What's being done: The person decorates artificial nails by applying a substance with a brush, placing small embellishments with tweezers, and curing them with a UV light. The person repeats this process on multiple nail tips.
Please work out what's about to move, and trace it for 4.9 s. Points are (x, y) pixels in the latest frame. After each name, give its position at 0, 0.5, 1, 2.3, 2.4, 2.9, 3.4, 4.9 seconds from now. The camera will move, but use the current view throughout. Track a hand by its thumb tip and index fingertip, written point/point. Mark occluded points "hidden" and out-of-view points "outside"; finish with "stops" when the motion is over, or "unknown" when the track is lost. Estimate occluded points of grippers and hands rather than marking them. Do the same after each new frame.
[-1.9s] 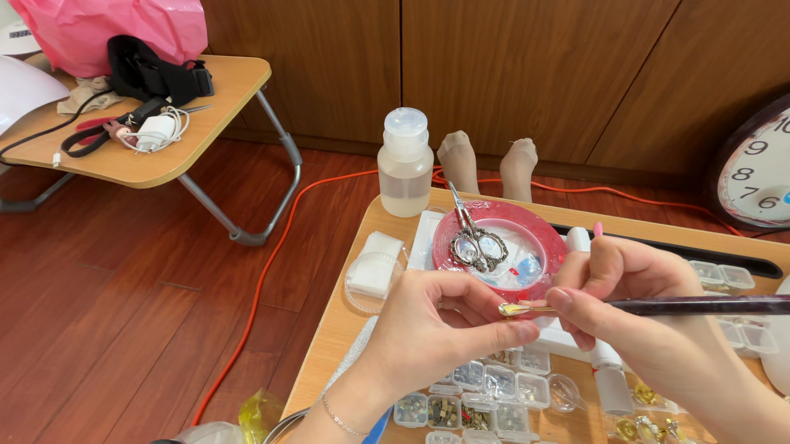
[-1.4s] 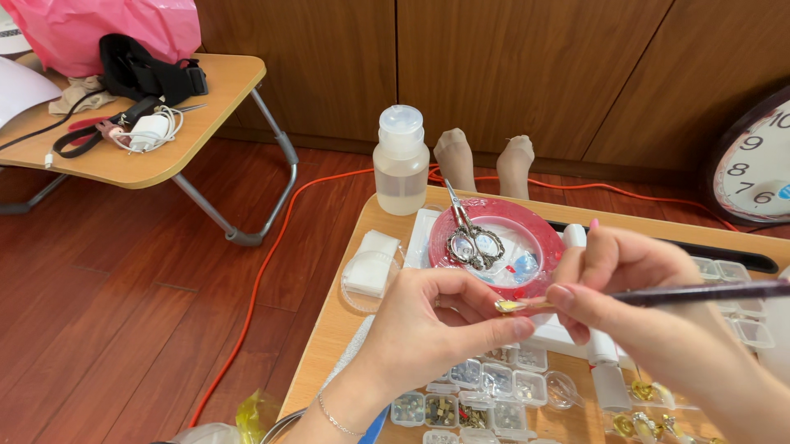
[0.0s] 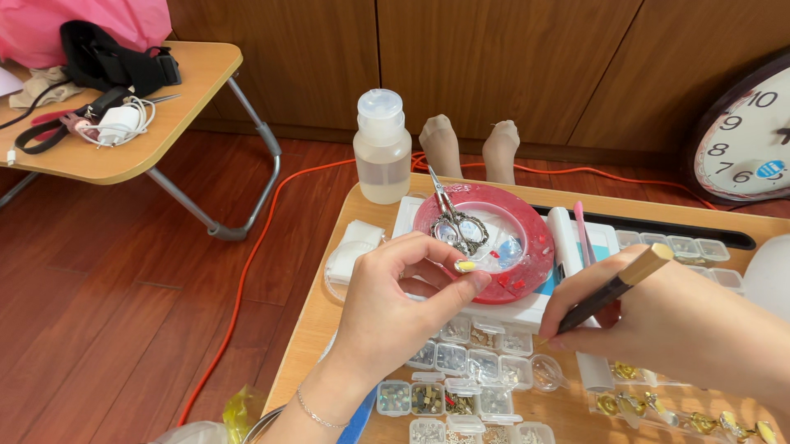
yellow decorated artificial nail tip: (465, 265) (465, 265) (466, 266) (488, 291) (484, 281) (475, 266) (491, 288) (493, 293)
dark-handled nail art brush: (595, 302) (591, 313) (578, 311) (655, 229) (651, 236) (654, 247) (656, 270) (656, 277)
left hand: (486, 279)/(462, 275) (486, 277)/(465, 275) (487, 279)/(463, 274) (506, 310)/(488, 293) (501, 299)/(486, 288) (492, 285)/(486, 273) (507, 308)/(492, 302) (505, 312)/(493, 306)
right hand: (551, 348)/(548, 356) (567, 357)/(554, 368) (558, 358)/(552, 366) (542, 264)/(564, 263) (547, 259)/(556, 245) (547, 247)/(553, 247) (523, 260)/(585, 281) (524, 267)/(589, 295)

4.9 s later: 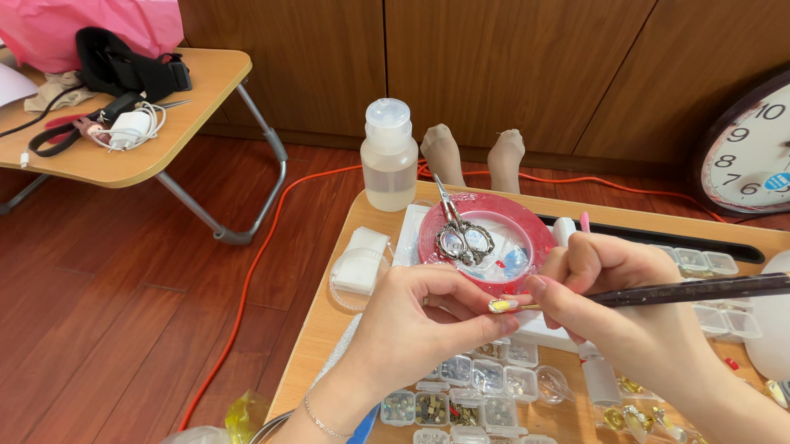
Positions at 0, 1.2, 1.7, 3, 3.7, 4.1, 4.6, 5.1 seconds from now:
yellow decorated artificial nail tip: (501, 306) (502, 308) (504, 312) (500, 315) (492, 300) (498, 305) (480, 281) (473, 271)
dark-handled nail art brush: (667, 294) (668, 294) (671, 288) (671, 319) (580, 293) (500, 305) (474, 294) (460, 286)
pink tweezers: (585, 223) (585, 223) (585, 223) (585, 223) (585, 223) (593, 257) (601, 290) (647, 205)
left hand: (513, 325)/(501, 318) (514, 328)/(504, 319) (516, 329)/(504, 318) (498, 319)/(497, 309) (504, 308)/(513, 298) (504, 324)/(507, 311) (497, 299)/(498, 296) (485, 291)/(472, 281)
right hand: (533, 280)/(598, 310) (535, 280)/(600, 308) (536, 276)/(607, 300) (543, 288)/(609, 324) (587, 239)/(554, 210) (523, 255)/(505, 237) (590, 283)/(631, 315) (636, 240)/(651, 239)

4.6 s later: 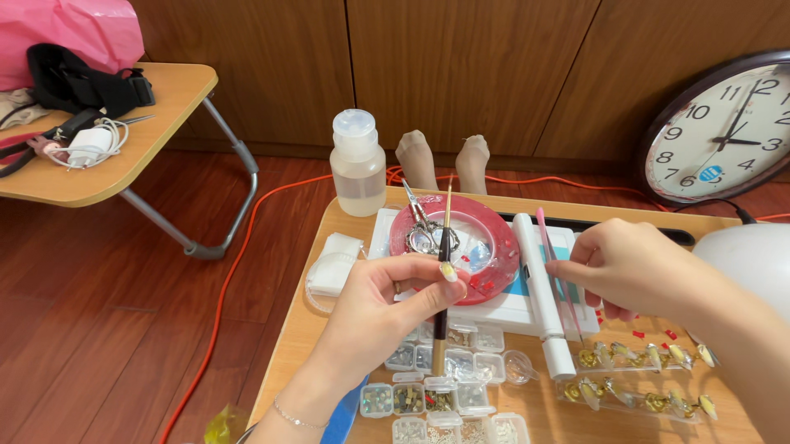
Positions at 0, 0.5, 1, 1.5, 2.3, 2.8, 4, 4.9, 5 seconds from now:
yellow decorated artificial nail tip: (448, 271) (441, 262) (438, 267) (426, 248) (449, 254) (457, 260) (453, 265) (450, 261) (452, 255)
dark-handled nail art brush: (443, 284) (430, 277) (432, 277) (410, 263) (424, 263) (430, 270) (428, 267) (433, 276) (435, 272)
pink tweezers: (557, 274) (589, 195) (595, 225) (684, 246) (596, 401) (562, 428) (562, 308) (596, 283) (606, 277)
left hand: (464, 286)/(465, 284) (452, 280)/(441, 272) (451, 279)/(456, 273) (438, 261)/(440, 255) (449, 274)/(445, 260) (457, 280)/(457, 270) (463, 282)/(455, 276) (469, 281)/(463, 275) (475, 274)/(461, 267)
right hand: (547, 268)/(584, 294) (583, 227)/(595, 225) (576, 271)/(568, 263) (600, 284)/(582, 281) (534, 433)/(512, 428) (518, 433)/(483, 431) (543, 332)/(524, 346) (577, 292)/(552, 292) (590, 282)/(567, 285)

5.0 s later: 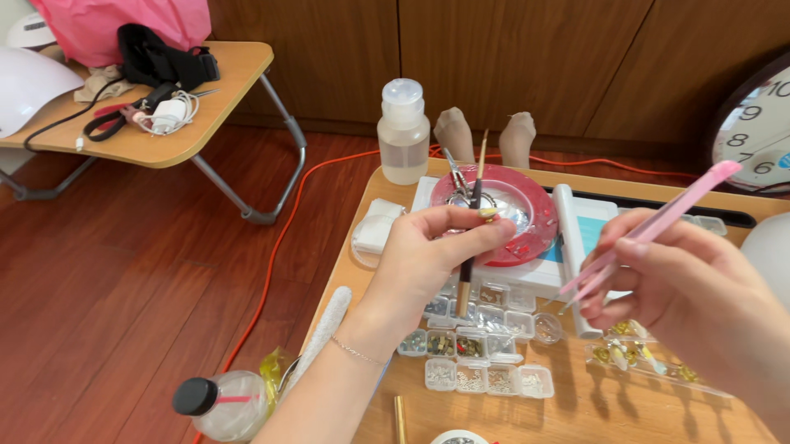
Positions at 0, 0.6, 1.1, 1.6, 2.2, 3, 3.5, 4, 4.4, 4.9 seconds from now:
yellow decorated artificial nail tip: (489, 212) (440, 295) (474, 287) (475, 282) (477, 287) (475, 284) (477, 284) (478, 285) (480, 286) (486, 287)
dark-handled nail art brush: (472, 228) (419, 320) (459, 289) (461, 285) (467, 290) (469, 288) stops
pink tweezers: (642, 237) (659, 241) (630, 239) (597, 227) (597, 224) (596, 224) (595, 223) (596, 222) (591, 219) (605, 217)
left hand: (509, 230)/(497, 226) (466, 310)/(452, 309) (503, 298)/(471, 307) (504, 295)/(478, 292) (513, 300)/(477, 293) (510, 295)/(483, 293) (510, 297)/(495, 290) (512, 300)/(497, 292) (513, 300)/(497, 294) (513, 305)/(497, 301)
right hand: (626, 246)/(602, 249) (623, 262)/(601, 252) (594, 259)/(579, 241) (565, 242)/(539, 226) (559, 249)/(536, 237) (560, 249)/(536, 234) (563, 246)/(538, 231) (562, 248)/(538, 235) (563, 243)/(538, 231) (562, 245)/(539, 243)

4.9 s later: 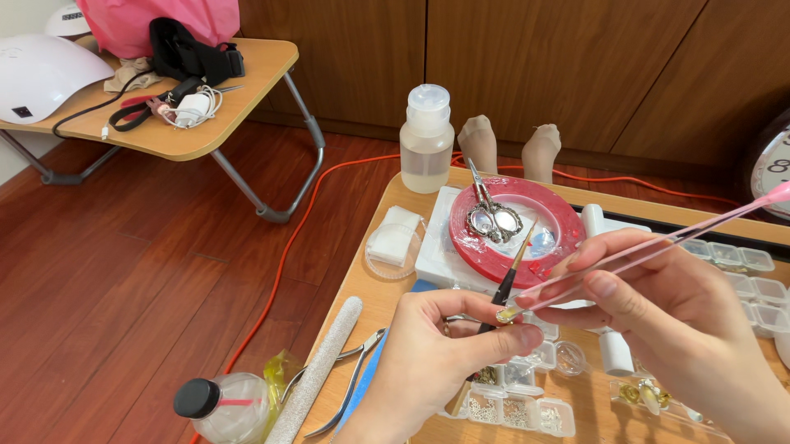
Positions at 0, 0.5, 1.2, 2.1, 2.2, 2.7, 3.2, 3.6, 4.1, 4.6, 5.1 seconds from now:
yellow decorated artificial nail tip: (507, 314) (508, 313) (508, 312) (510, 312) (510, 312) (510, 313) (523, 325) (530, 344) (531, 336) (501, 303) (492, 289)
dark-handled nail art brush: (492, 311) (494, 310) (495, 310) (495, 309) (495, 310) (495, 309) (503, 318) (506, 325) (503, 313) (462, 299) (455, 286)
pink tweezers: (648, 250) (649, 251) (650, 247) (650, 249) (649, 249) (651, 251) (675, 231) (690, 220) (680, 233) (688, 269) (647, 405)
left hand: (536, 337)/(519, 331) (536, 336)/(523, 326) (536, 335)/(525, 325) (536, 336)/(526, 326) (536, 336)/(525, 324) (536, 336)/(527, 325) (541, 342)/(540, 328) (531, 352)/(549, 327) (522, 336)/(545, 319) (500, 306)/(505, 289) (497, 297)/(490, 284)
right hand: (596, 277)/(569, 272) (596, 276)/(566, 274) (597, 272)/(568, 273) (600, 277)/(570, 274) (600, 275)/(573, 273) (598, 276)/(571, 274) (651, 242)/(619, 240) (660, 232)/(623, 237) (635, 260)/(612, 263) (643, 296)/(602, 295) (561, 421)/(542, 414)

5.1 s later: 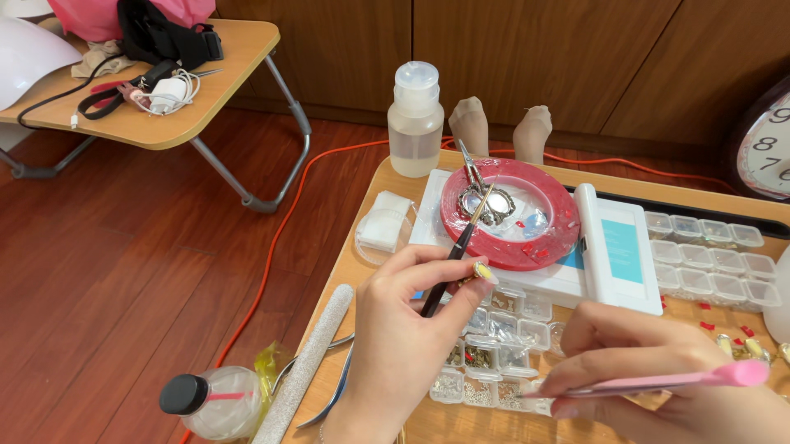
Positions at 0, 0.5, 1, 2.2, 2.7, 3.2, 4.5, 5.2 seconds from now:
yellow decorated artificial nail tip: (485, 273) (486, 273) (487, 275) (491, 299) (490, 297) (491, 296) (497, 302) (498, 304)
dark-handled nail art brush: (447, 271) (447, 272) (448, 272) (466, 293) stops
pink tweezers: (642, 385) (607, 395) (630, 331) (615, 232) (618, 232) (618, 231) (602, 232) (632, 264)
left hand: (490, 281)/(482, 268) (489, 281)/(484, 268) (490, 284)/(480, 273) (527, 320)/(490, 318) (528, 319)/(498, 318) (529, 318)/(494, 317) (527, 321)/(500, 318) (529, 320)/(500, 321)
right hand: (556, 404)/(537, 397) (541, 408)/(526, 399) (567, 376)/(545, 363) (585, 255)/(554, 247) (583, 256)/(551, 250) (583, 257)/(552, 250) (589, 247)/(551, 251) (608, 279)/(583, 280)

